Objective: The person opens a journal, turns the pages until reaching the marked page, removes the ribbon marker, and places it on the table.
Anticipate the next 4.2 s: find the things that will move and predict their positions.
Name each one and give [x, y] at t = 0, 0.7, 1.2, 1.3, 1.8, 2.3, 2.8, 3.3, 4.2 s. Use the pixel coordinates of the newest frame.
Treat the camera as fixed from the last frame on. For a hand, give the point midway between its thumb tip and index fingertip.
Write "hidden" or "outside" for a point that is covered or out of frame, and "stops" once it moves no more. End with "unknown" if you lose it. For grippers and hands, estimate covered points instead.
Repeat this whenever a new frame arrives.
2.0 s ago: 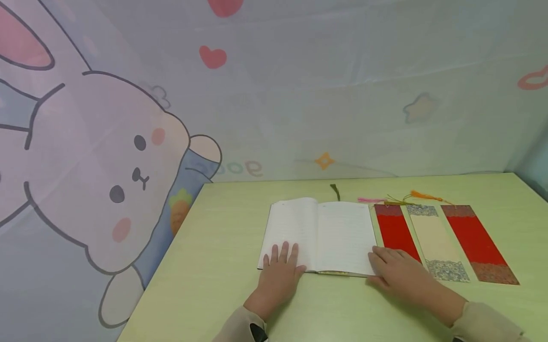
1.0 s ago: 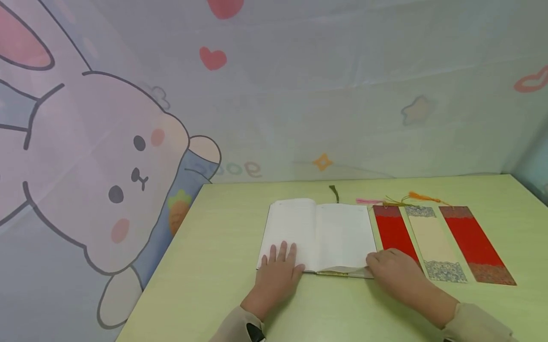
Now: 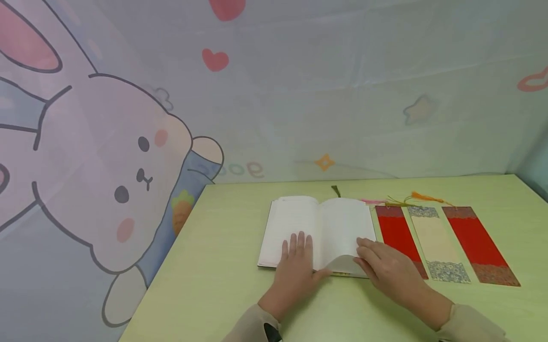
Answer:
left hand: [315, 247] [314, 243] [298, 239] [296, 239] [298, 240] [304, 248] [301, 251] stops
right hand: [349, 253] [351, 244] [355, 244] [355, 244] [356, 248] [358, 256] [361, 262] stops

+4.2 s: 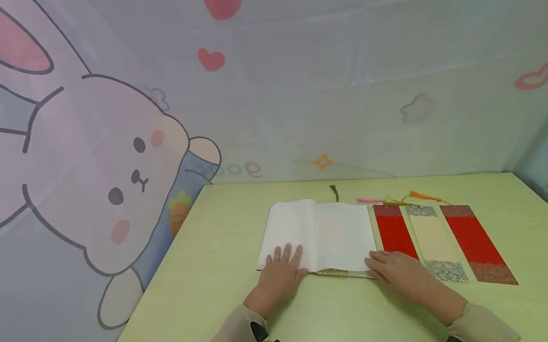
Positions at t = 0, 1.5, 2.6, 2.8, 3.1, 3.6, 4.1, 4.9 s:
yellow bookmark with green tassel: hidden [335, 253] [335, 253] [335, 253] [335, 253] [335, 253] [335, 253] [324, 242]
left hand: [299, 252] [317, 247] [301, 234] [302, 235] [304, 239] [303, 249] unknown
right hand: [361, 263] [348, 244] [351, 242] [353, 244] [351, 245] [352, 246] [345, 244] [337, 244]

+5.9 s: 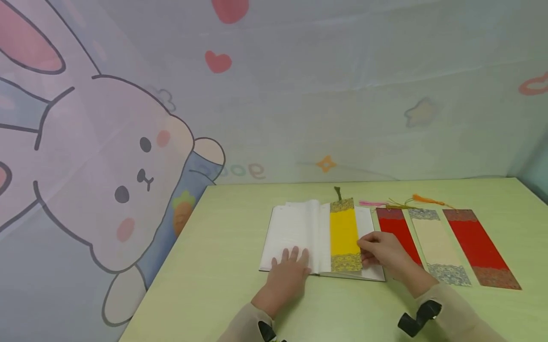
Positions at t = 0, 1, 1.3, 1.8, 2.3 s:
yellow bookmark with green tassel: [344, 234] [374, 234] [382, 232] [403, 230] [428, 230]
right hand: [349, 237] [379, 239] [389, 236] [409, 233] [433, 233]

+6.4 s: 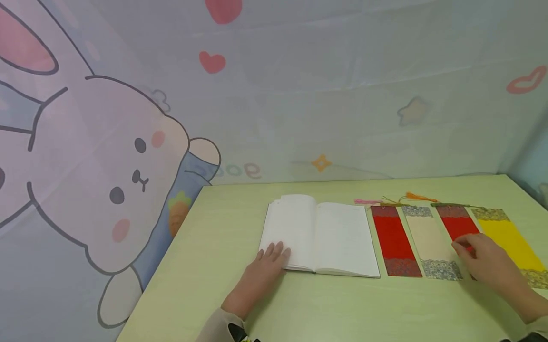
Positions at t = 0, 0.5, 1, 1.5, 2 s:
black-covered journal: [316, 236] [316, 236] [322, 235] [337, 232] [345, 235]
left hand: [283, 253] [276, 249] [283, 229] [318, 238] [331, 261]
right hand: [440, 242] [409, 243] [385, 247] [370, 238] [355, 252]

